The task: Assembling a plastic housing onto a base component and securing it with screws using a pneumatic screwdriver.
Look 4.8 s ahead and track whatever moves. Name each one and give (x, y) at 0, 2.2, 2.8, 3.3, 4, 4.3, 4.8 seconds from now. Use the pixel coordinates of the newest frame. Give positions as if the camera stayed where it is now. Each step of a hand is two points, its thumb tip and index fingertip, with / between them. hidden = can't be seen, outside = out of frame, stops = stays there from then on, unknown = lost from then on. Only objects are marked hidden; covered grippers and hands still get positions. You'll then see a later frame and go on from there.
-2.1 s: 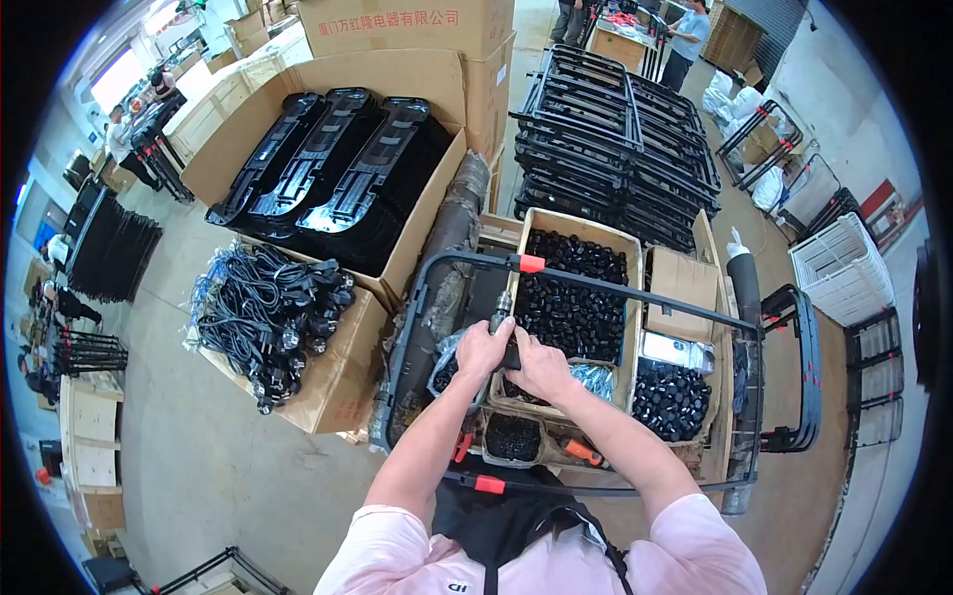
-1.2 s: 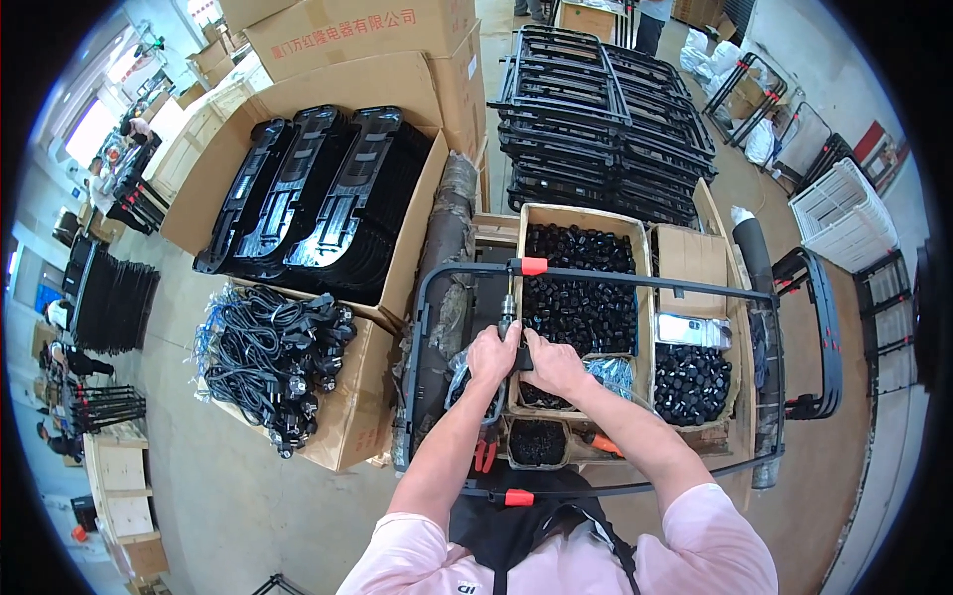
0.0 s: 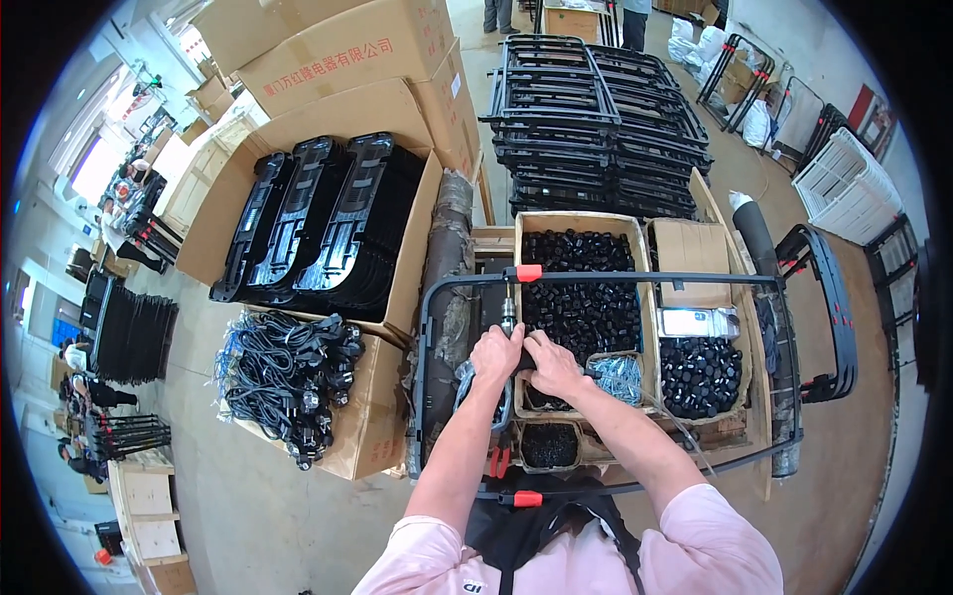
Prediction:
pneumatic drill/screwdriver: (509, 330) (530, 324) (542, 328) (542, 346) (537, 538) (524, 535) (511, 526)
left hand: (521, 326)/(499, 339) (540, 322)/(514, 324) (550, 324)/(524, 325) (550, 341)/(525, 340) (549, 539)/(535, 536) (525, 530)/(522, 533) (515, 519)/(510, 520)
right hand: (526, 374)/(527, 346) (546, 370)/(543, 336) (553, 373)/(549, 340) (552, 388)/(551, 356) (562, 564)/(556, 541) (544, 565)/(540, 537) (526, 557)/(529, 528)

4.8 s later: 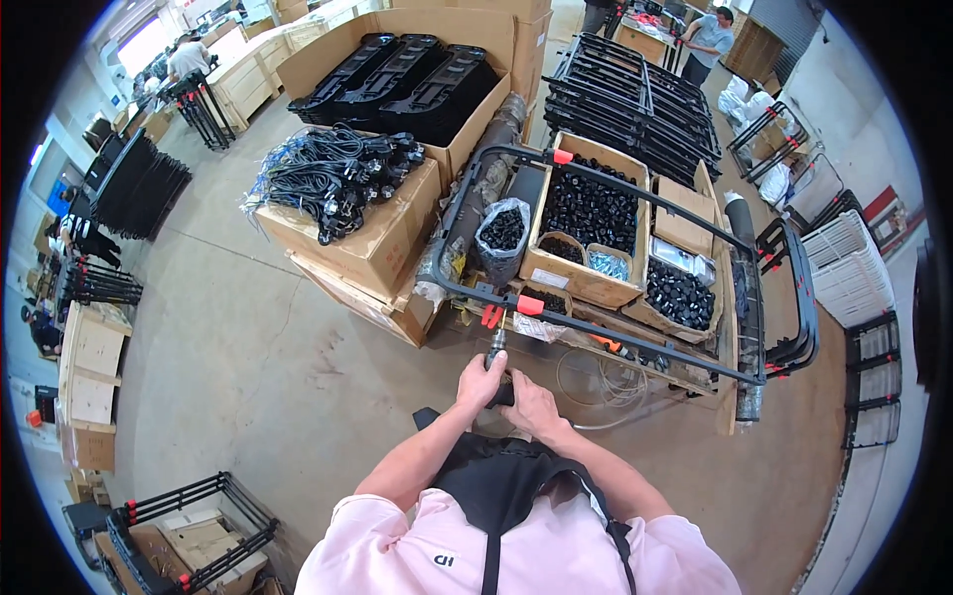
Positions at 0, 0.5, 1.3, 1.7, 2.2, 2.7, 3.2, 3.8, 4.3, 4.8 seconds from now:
pneumatic drill/screwdriver: (496, 366) (498, 359) (497, 361) (496, 365) (514, 369) (514, 364) (517, 355) (512, 366) (564, 396) (674, 386)
left hand: (504, 353)/(493, 367) (506, 349)/(493, 361) (504, 352)/(493, 365) (506, 360)/(493, 372) (522, 363)/(509, 375) (523, 358)/(510, 372) (526, 352)/(511, 363) (521, 363)/(511, 376) (557, 395)/(551, 395) (668, 315)/(664, 313)
right hand: (502, 408)/(513, 372) (499, 404)/(515, 365) (498, 406)/(507, 383) (501, 413)/(509, 385) (519, 415)/(531, 381) (519, 412)/(535, 374) (520, 406)/(530, 381) (519, 416)/(525, 389) (558, 438)/(571, 411) (663, 402)/(680, 393)

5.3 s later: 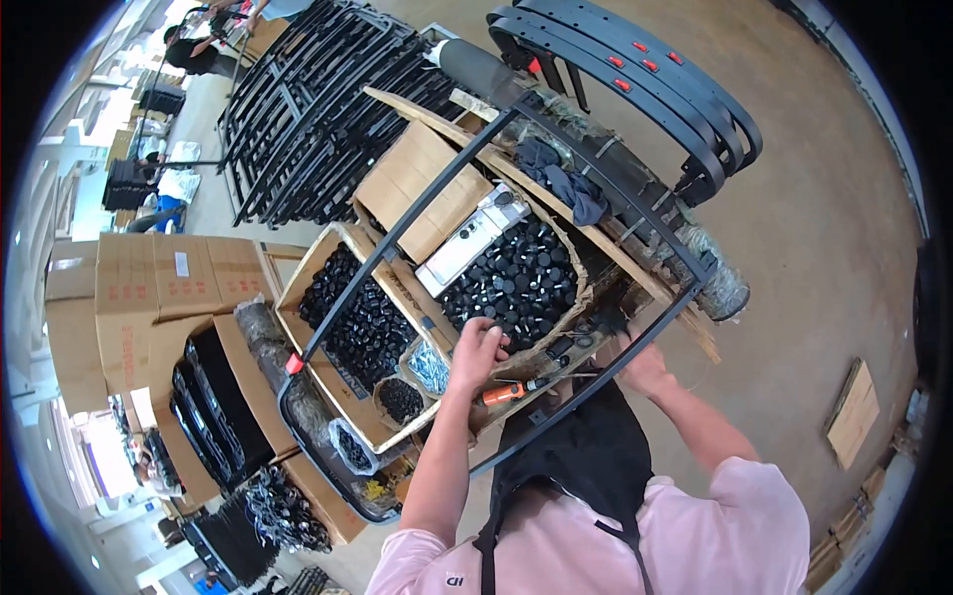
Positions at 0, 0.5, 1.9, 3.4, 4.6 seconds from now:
black metal frame with red clips: (378, 253) (378, 253) (378, 253) (403, 234) (399, 240)
round black plastic cap: (490, 330) (469, 260) (490, 110) (509, 108) (509, 107)
round black plastic cap: hidden (517, 288) (689, 301) (705, 294) (703, 285)
left hand: (495, 330)/(491, 323) (476, 254)/(478, 249) (500, 110)/(497, 95) (517, 107)/(515, 98) (506, 111)/(507, 90)
right hand: (624, 362)/(623, 337) (516, 305)/(521, 297) (687, 318)/(689, 295) (698, 300)/(716, 289) (700, 302)/(716, 294)

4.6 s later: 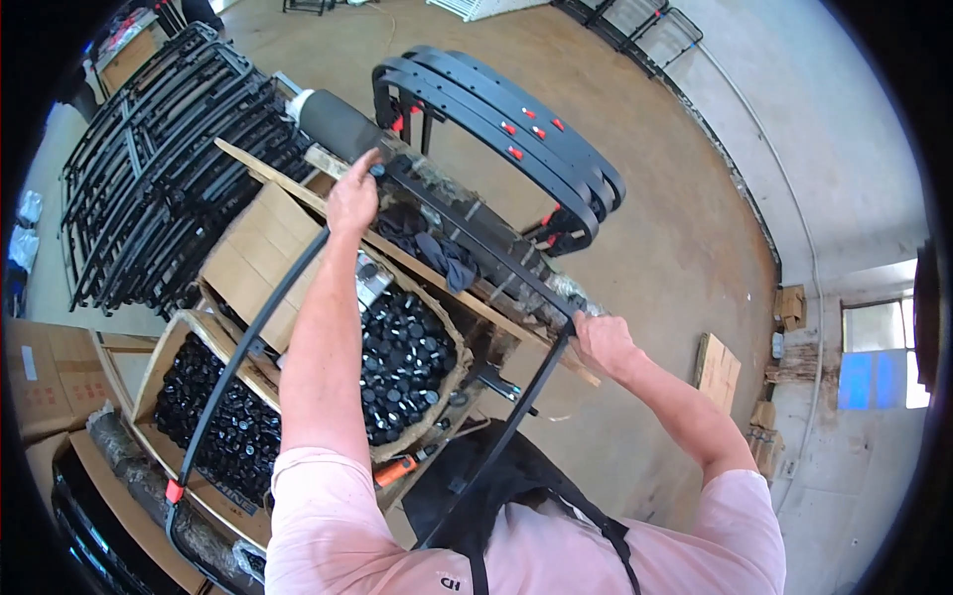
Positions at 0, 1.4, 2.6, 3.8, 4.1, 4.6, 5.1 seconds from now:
black metal frame with red clips: (256, 327) (253, 332) (236, 347) (230, 335) (227, 356) (220, 422) (220, 422)
left hand: (372, 175)/(374, 151) (204, 240)/(195, 242) (408, 531)/(409, 534) outside outside unknown
right hand: (574, 339)/(586, 329) (567, 332)/(582, 325) (393, 155)/(382, 145) (430, 427)/(428, 404) (415, 467)/(417, 450) outside outside

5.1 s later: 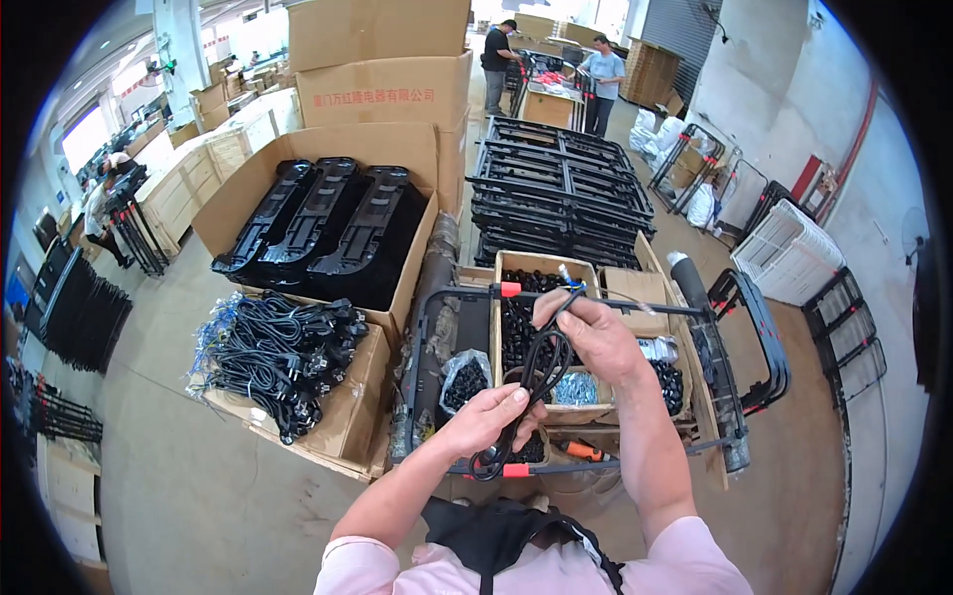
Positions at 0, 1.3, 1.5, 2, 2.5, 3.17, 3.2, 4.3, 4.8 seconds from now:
black power cord with plug: (539, 372) (660, 444) (658, 486) (656, 507) (644, 512) (606, 502) (606, 502) (597, 522) (544, 529)
left hand: (526, 391)/(541, 412) (545, 471)/(543, 450) (582, 461)/(581, 422) (607, 488)/(595, 483) (602, 484)/(602, 476) (576, 487)/(570, 481) (577, 488)/(572, 480) (570, 496)/(579, 490) (508, 506)/(518, 498)
right hand: (557, 310)/(537, 317) (671, 377)/(657, 405) (665, 440)/(649, 473) (654, 496)/(650, 519) (634, 502)/(639, 520) (612, 488)/(596, 482) (612, 490)/(596, 483) (602, 517)/(588, 526) (546, 523)/(539, 534)

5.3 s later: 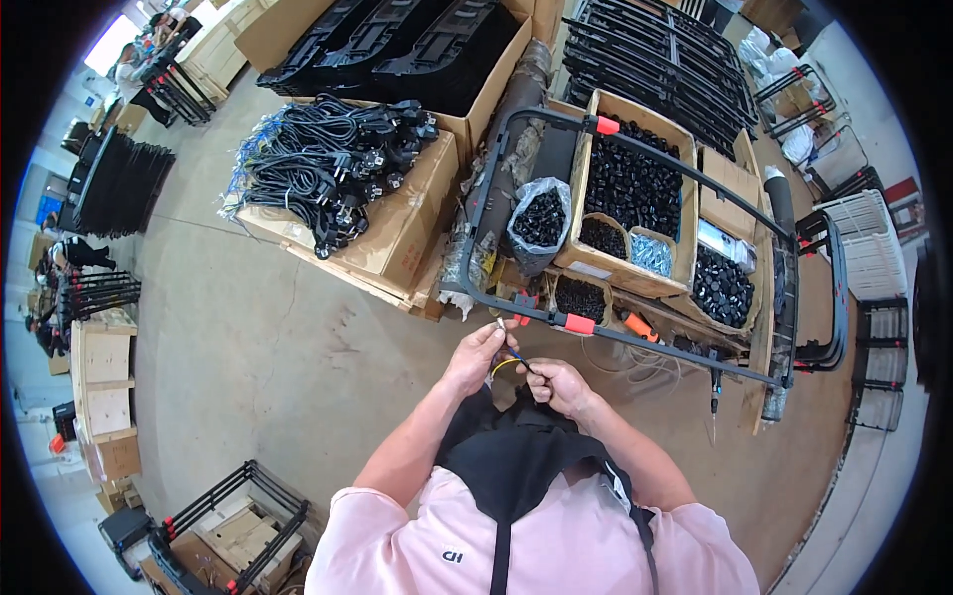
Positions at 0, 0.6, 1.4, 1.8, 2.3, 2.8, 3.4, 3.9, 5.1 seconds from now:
black power cord with plug: (526, 372) (511, 370) (499, 359) (499, 358) (509, 356) (501, 355) (504, 343) (502, 351) (496, 306)
left hand: (501, 330)/(514, 323) (504, 321)/(513, 329) (502, 321)/(507, 328) (501, 323)/(505, 330) (498, 327)/(506, 330) (502, 323)/(504, 335) (472, 363)/(476, 356) (493, 373)/(496, 379) (495, 332)/(496, 335)
right hand: (533, 365)/(521, 372) (519, 361)/(506, 366) (505, 355)/(493, 361) (505, 359)/(495, 364) (509, 362)/(501, 367) (505, 360)/(495, 365) (509, 330)/(495, 330) (525, 300)/(537, 300) (524, 213)/(527, 217)

